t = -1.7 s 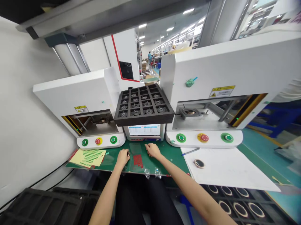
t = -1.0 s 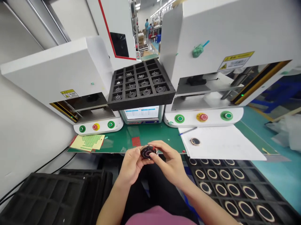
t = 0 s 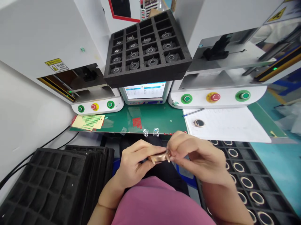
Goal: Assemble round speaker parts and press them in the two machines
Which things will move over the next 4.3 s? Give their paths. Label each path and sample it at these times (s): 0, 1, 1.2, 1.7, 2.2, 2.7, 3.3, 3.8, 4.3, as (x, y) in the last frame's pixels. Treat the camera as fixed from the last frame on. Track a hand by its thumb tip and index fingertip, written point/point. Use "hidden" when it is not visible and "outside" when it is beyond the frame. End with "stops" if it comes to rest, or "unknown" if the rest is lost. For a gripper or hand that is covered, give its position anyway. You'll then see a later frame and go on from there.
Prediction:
round black and rose-gold speaker part: (160, 157) (115, 137) (120, 139) (129, 141) (140, 145) (144, 146) (141, 144) (217, 152) (296, 212)
clear protective film with blue tab: (156, 132) (156, 132) (156, 131) (153, 133) (147, 149) (143, 147) (142, 145) hidden hidden
left hand: (158, 158)/(166, 148) (118, 138)/(121, 137) (124, 137)/(125, 137) (133, 138)/(134, 139) (140, 140)/(143, 142) (145, 144)/(148, 138) (139, 140)/(145, 137) (159, 141)/(154, 136) (153, 148)/(146, 143)
right hand: (169, 154)/(173, 161) (153, 140)/(157, 142) (155, 134)/(154, 139) (154, 133)/(156, 139) (151, 149)/(151, 155) (147, 150)/(147, 156) (147, 147)/(152, 145) (215, 151)/(214, 151) (298, 208)/outside

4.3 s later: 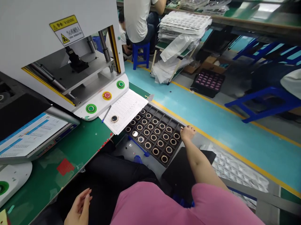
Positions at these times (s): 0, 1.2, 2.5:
round black and rose-gold speaker part: (182, 129) (180, 130) (170, 157)
round black and rose-gold speaker part: (114, 119) (114, 119) (83, 195)
left hand: (91, 193)/(89, 189) (89, 201)/(89, 196) outside/(58, 211)
right hand: (180, 128)/(184, 126) (176, 123)/(181, 120) outside

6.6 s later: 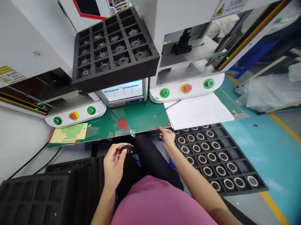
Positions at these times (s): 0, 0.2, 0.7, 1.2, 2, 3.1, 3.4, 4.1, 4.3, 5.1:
round black and rose-gold speaker part: (126, 149) (125, 150) (136, 157) (144, 159) (152, 165) (152, 165) (153, 173) (150, 166) (148, 169) (153, 163)
small red sticker: (160, 128) (164, 130) (157, 147) (152, 162) hidden (158, 173) (159, 181) (149, 161) (149, 163) (158, 164)
left hand: (126, 147)/(128, 147) (126, 147)/(126, 146) (135, 154)/(138, 152) (146, 163)/(147, 150) (155, 182)/(153, 156) (153, 178)/(155, 158) (157, 192)/(157, 164) (148, 168)/(160, 165) (152, 165)/(155, 171) (158, 163)/(162, 159)
right hand: (162, 126)/(161, 128) (163, 127)/(163, 130) (158, 145)/(164, 143) (154, 164)/(165, 160) (161, 172)/(174, 168) (156, 169)/(173, 169) (158, 182)/(166, 164) (162, 160)/(156, 154) (157, 162)/(150, 156) (155, 155)/(152, 158)

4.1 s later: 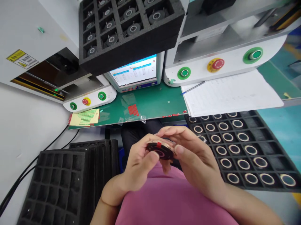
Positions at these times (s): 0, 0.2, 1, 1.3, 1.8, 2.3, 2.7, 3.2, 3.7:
round black and rose-gold speaker part: (160, 149) (158, 152) (165, 146) (166, 150) (163, 151) (163, 147) (166, 152) (149, 117) (154, 107)
small red sticker: (159, 144) (159, 146) (170, 148) (173, 148) hidden hidden hidden hidden hidden
left hand: (158, 151)/(171, 150) (162, 149)/(165, 155) (169, 147)/(174, 143) (171, 149)/(174, 151) (159, 137)/(168, 158) (157, 130)/(166, 152) (160, 134)/(167, 151) (146, 110)/(151, 116) (153, 106)/(150, 105)
right hand: (175, 144)/(167, 137) (169, 146)/(160, 140) (166, 139)/(162, 142) (172, 135)/(168, 136) (163, 162)/(191, 142) (162, 158)/(184, 136) (164, 163)/(186, 145) (192, 154)/(192, 149) unknown

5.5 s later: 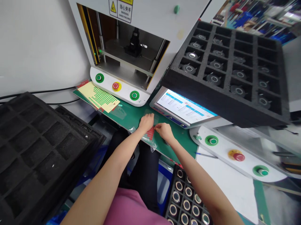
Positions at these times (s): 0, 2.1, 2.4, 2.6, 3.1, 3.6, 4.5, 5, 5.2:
round black and rose-gold speaker part: hidden hidden (70, 190) (170, 195) (183, 213) (191, 208) (151, 171) (172, 197) (172, 201)
small red sticker: hidden hidden hidden hidden hidden hidden hidden (182, 167) (194, 199)

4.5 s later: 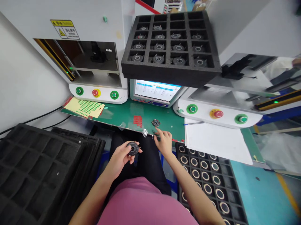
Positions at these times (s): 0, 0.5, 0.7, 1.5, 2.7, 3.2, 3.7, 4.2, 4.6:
round black and rose-gold speaker part: (133, 149) (144, 158) (143, 160) (153, 168) (155, 168) (156, 169) (158, 164) (152, 160) (152, 163)
small red sticker: hidden (162, 139) (166, 156) hidden (160, 175) (159, 175) (161, 170) (152, 153) (157, 160)
left hand: (134, 145)/(139, 145) (146, 170)/(149, 148) (149, 178)/(148, 149) (150, 182)/(155, 166) (157, 184)/(161, 155) (157, 183)/(162, 156) (159, 178)/(162, 151) (149, 150)/(153, 161) (159, 159)/(157, 167)
right hand: (156, 135)/(154, 129) (164, 140)/(167, 134) (168, 152)/(171, 151) (157, 167)/(157, 142) (161, 171)/(163, 182) (159, 171)/(163, 181) (161, 164)/(167, 167) (168, 156)/(171, 156) (159, 159)/(151, 148)

